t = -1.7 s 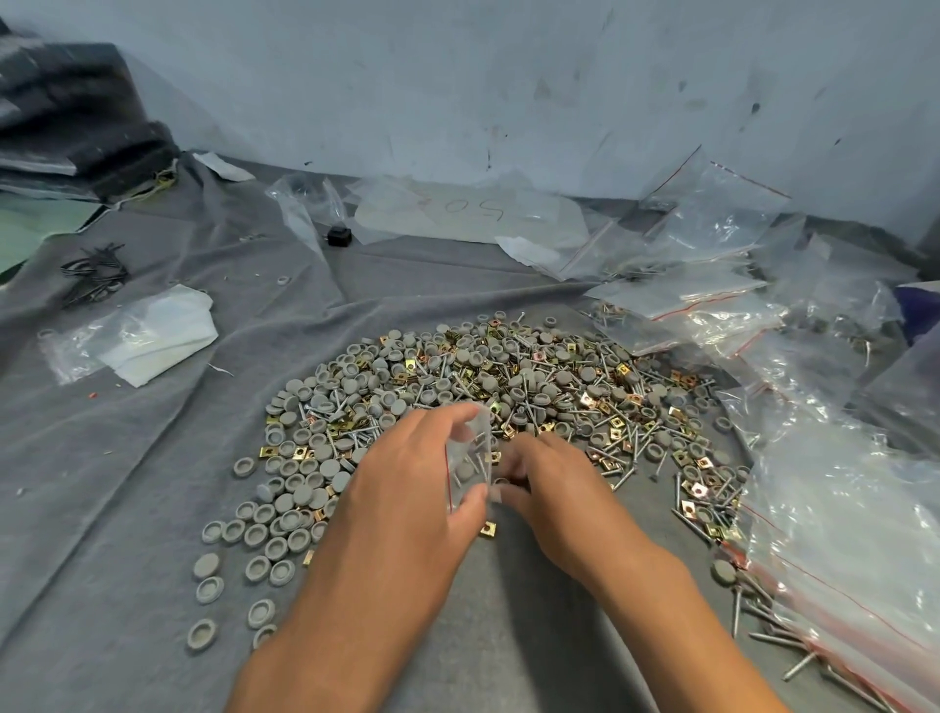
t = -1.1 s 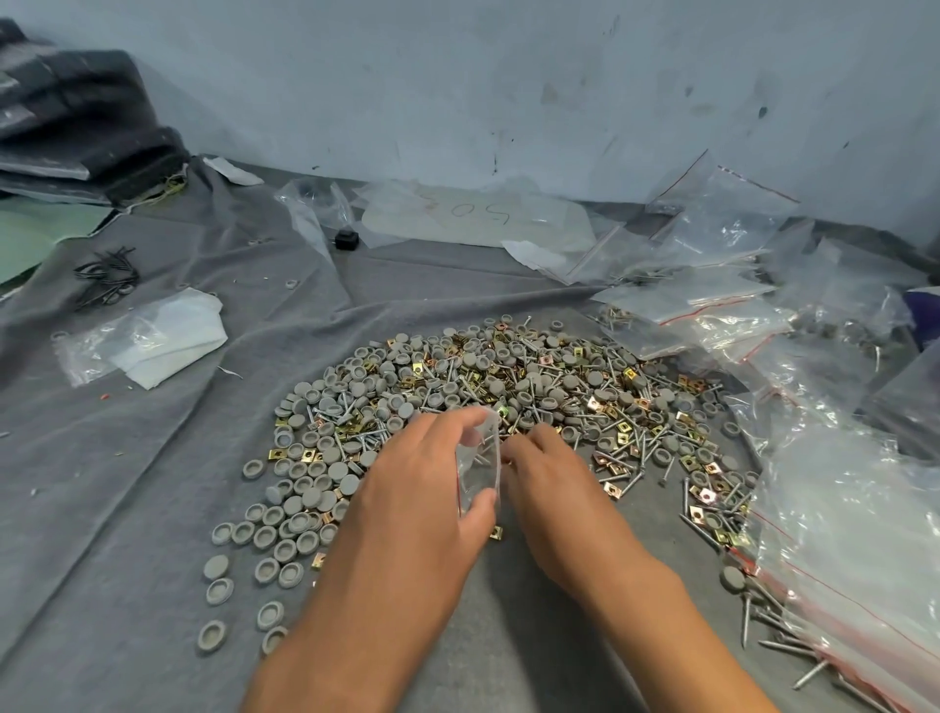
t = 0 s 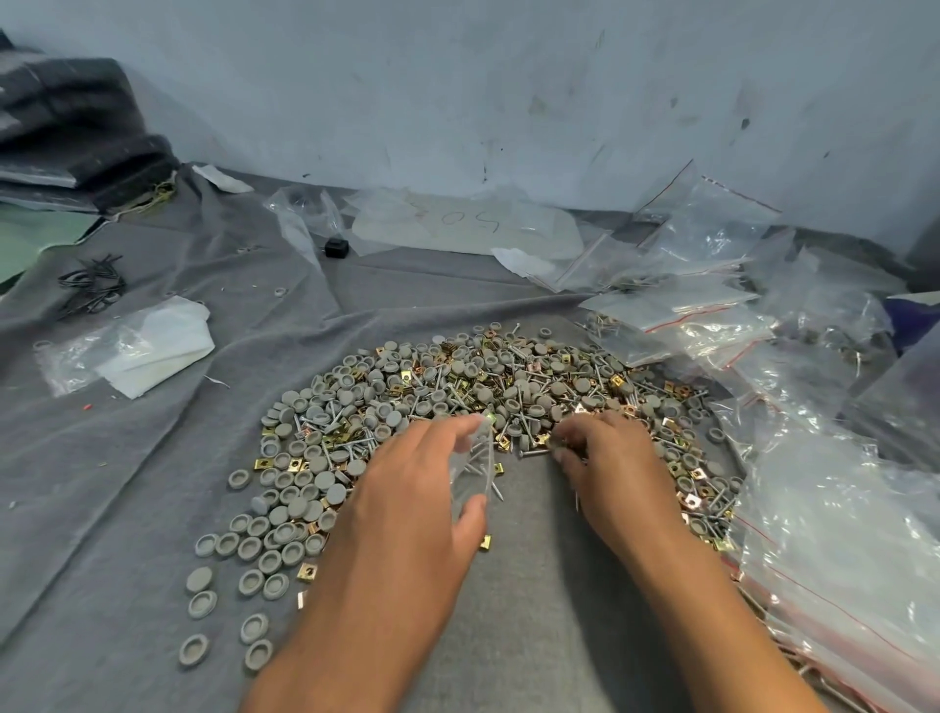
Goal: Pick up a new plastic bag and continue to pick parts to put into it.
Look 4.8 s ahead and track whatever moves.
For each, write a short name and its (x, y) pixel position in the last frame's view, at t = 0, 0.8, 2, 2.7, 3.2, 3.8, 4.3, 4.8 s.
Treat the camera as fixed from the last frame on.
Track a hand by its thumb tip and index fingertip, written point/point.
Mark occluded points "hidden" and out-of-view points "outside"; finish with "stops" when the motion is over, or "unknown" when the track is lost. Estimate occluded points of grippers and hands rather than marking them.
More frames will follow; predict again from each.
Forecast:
small clear zip bag: (472, 463) (405, 403) (424, 478) (356, 432) (360, 434) (427, 492) (411, 469) (421, 472)
square brass clip: hidden hidden hidden hidden (407, 515) (444, 444) (482, 428) (448, 439)
left hand: (493, 493)/(494, 408) (405, 424)/(409, 349) (440, 491)/(446, 426) (370, 455)/(365, 380) (375, 459)/(371, 386) (446, 445)/(450, 459) (433, 449)/(425, 446) (451, 496)/(447, 422)
right hand: (550, 447)/(549, 433) (476, 510)/(485, 492) (432, 442)/(439, 434) (422, 510)/(414, 505) (413, 501)/(407, 505) (462, 441)/(457, 442) (493, 420)/(485, 413) (439, 445)/(464, 438)

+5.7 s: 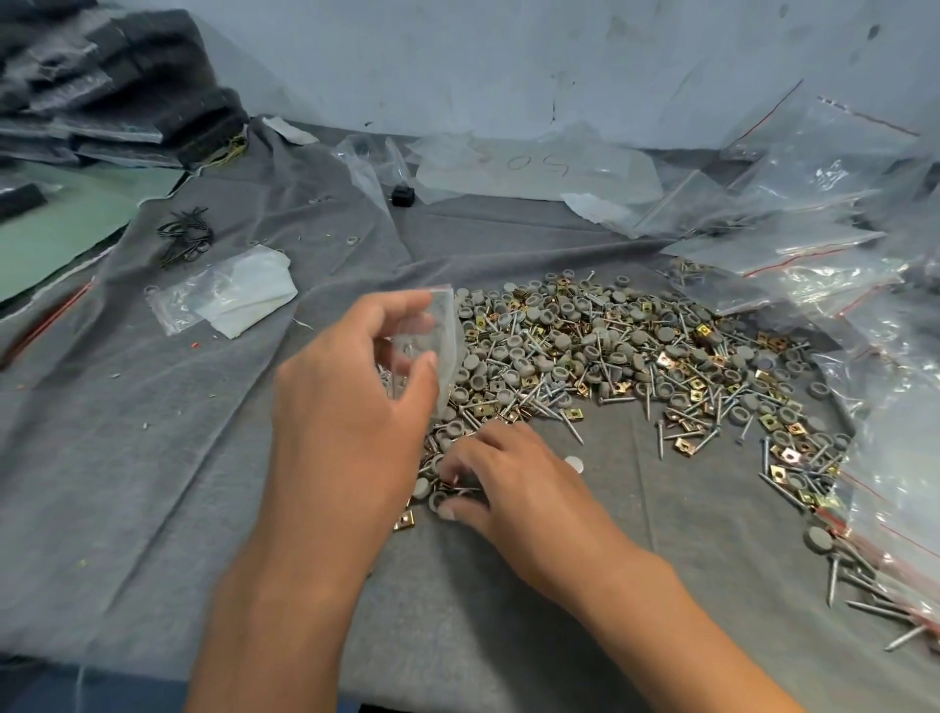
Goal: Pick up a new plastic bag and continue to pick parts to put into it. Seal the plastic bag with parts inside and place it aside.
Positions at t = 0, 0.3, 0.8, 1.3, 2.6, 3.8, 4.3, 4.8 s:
small clear zip bag: (426, 350) (442, 353) (499, 389) (544, 430) (593, 435) (613, 442) stops
left hand: (434, 351)/(438, 293) (449, 372)/(452, 307) (509, 402)/(524, 341) (527, 395)/(532, 340) (570, 415)/(555, 349) (612, 404)/(562, 350) (605, 411)/(555, 363) (610, 423)/(583, 348)
right hand: (431, 498)/(435, 465) (466, 477)/(460, 459) (536, 365)/(519, 355) (608, 353)/(610, 343) (618, 387)/(639, 340) (589, 397)/(628, 327) (612, 424)/(642, 343) (616, 387)/(590, 345)

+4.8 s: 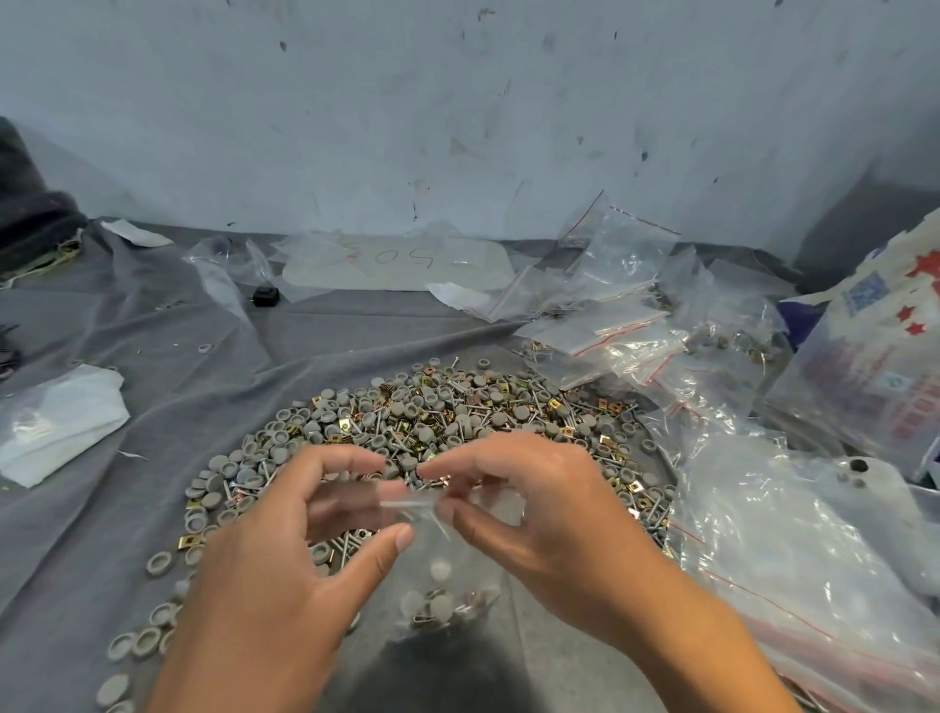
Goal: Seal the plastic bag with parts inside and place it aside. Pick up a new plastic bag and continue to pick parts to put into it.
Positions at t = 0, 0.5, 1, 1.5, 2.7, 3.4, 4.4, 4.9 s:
small clear zip bag: (441, 563) (579, 268) hidden hidden hidden hidden hidden hidden
small clear zip bag: hidden hidden hidden (758, 523) (350, 427) (348, 431) (293, 425) (321, 461)
left hand: (427, 547)/(395, 473) (533, 565)/(506, 468) outside (720, 642)/(715, 614) (329, 434)/(326, 443) (350, 467)/(337, 403) (323, 444)/(294, 375) (345, 481)/(330, 409)
right hand: (438, 503)/(415, 461) (628, 246)/(628, 240) (711, 524)/(723, 491) (758, 469)/(750, 471) (399, 504)/(386, 511) (436, 467)/(426, 455) (420, 446)/(414, 427) (382, 485)/(384, 455)

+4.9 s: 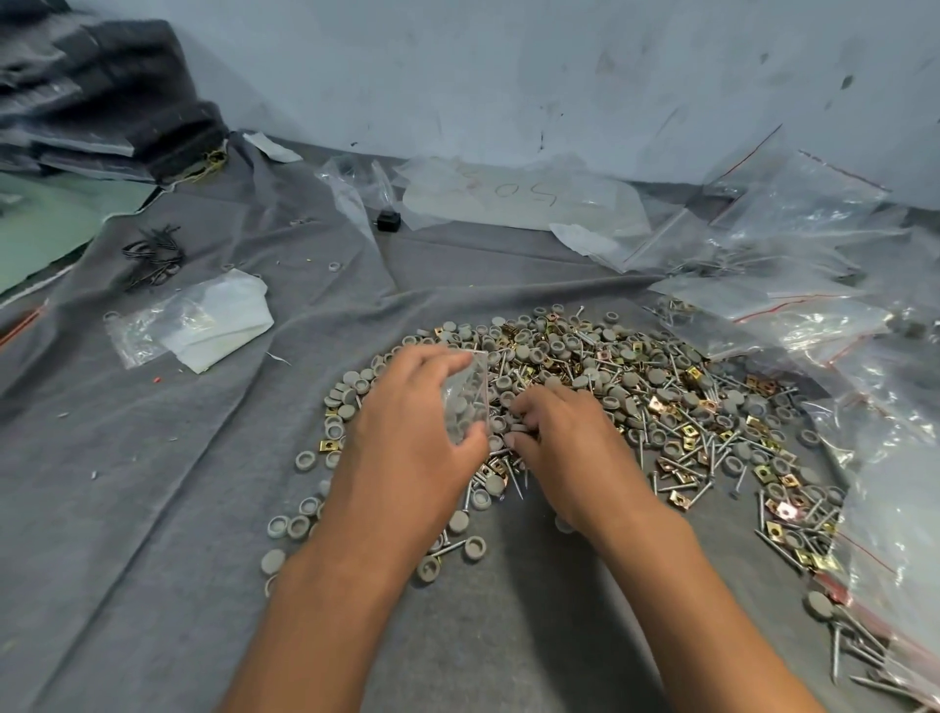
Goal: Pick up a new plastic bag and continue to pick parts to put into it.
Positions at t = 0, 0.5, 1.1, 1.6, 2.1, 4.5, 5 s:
small clear zip bag: (466, 394) (486, 410) (459, 388) (442, 369) (462, 387) hidden (417, 366)
left hand: (487, 419)/(479, 343) (505, 433)/(498, 356) (483, 407)/(468, 334) (464, 387)/(443, 315) (482, 408)/(467, 335) unknown
right hand: (508, 428)/(511, 398) (525, 393)/(533, 376) (550, 375)/(546, 357) (501, 431)/(505, 420) (506, 427)/(507, 422) (499, 445)/(500, 437) (477, 419)/(455, 390)

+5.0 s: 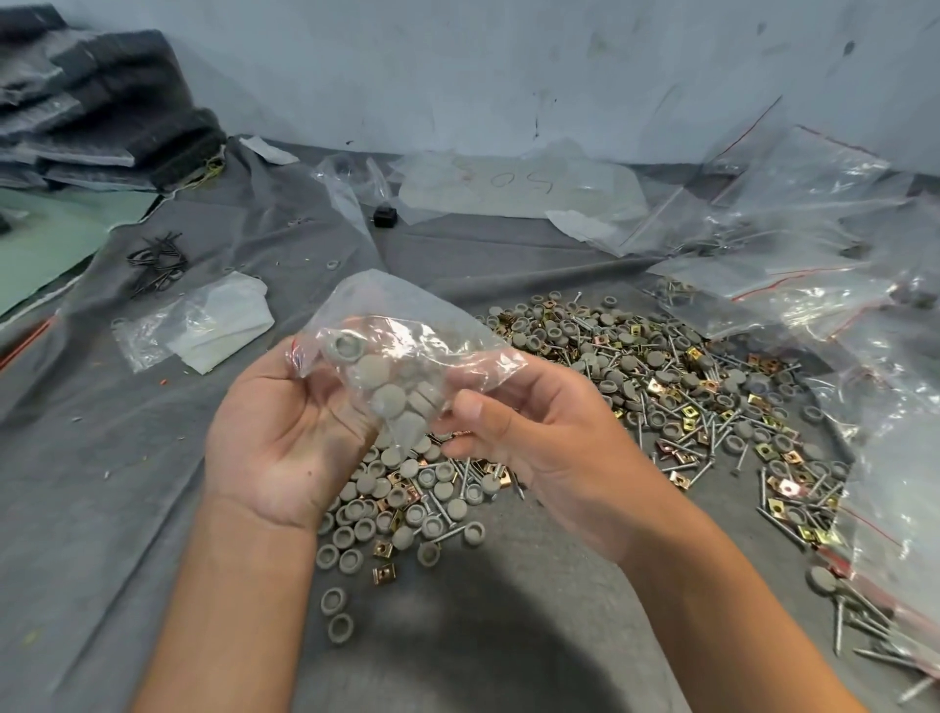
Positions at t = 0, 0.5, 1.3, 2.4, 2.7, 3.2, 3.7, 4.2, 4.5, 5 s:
small clear zip bag: (399, 353) (380, 322) (444, 395) (472, 409) (464, 398) (477, 406) (472, 402) (475, 401) (495, 418) (453, 377)
silver screw: hidden hidden hidden hidden hidden (501, 434) (515, 614) (547, 600) (516, 401) hidden
right hand: (460, 403)/(438, 375) (531, 373)/(534, 367) (496, 438)/(506, 425) (487, 404)/(479, 385) (517, 394)/(512, 386) (487, 395)/(515, 382) (504, 410)/(513, 402) (559, 600)/(545, 558) (512, 403)/(523, 380) (523, 465)/(537, 452)

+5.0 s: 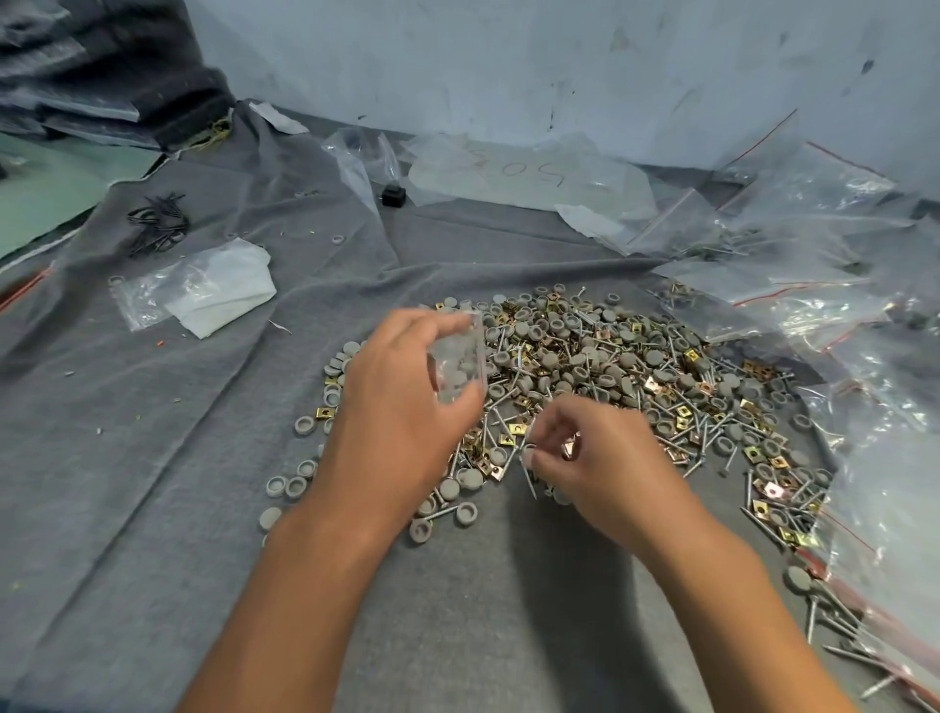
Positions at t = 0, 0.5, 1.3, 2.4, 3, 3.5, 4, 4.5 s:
small clear zip bag: (458, 357) (466, 363) (469, 368) (420, 319) (446, 344) (448, 346) (446, 349) (484, 381)
silver screw: hidden hidden hidden hidden hidden hidden (492, 444) (512, 382)
left hand: (479, 377)/(472, 305) (481, 371)/(483, 316) (490, 386)/(488, 318) (440, 334)/(428, 266) (468, 355)/(459, 299) (469, 357)/(460, 302) (467, 364)/(461, 305) (505, 399)/(500, 335)
right hand: (519, 451)/(535, 439) (523, 455)/(527, 456) (499, 469)/(513, 455) (518, 416)/(509, 401) (506, 440)/(502, 417) (494, 438)/(495, 435) (490, 437)/(492, 435) (500, 394)/(512, 385)

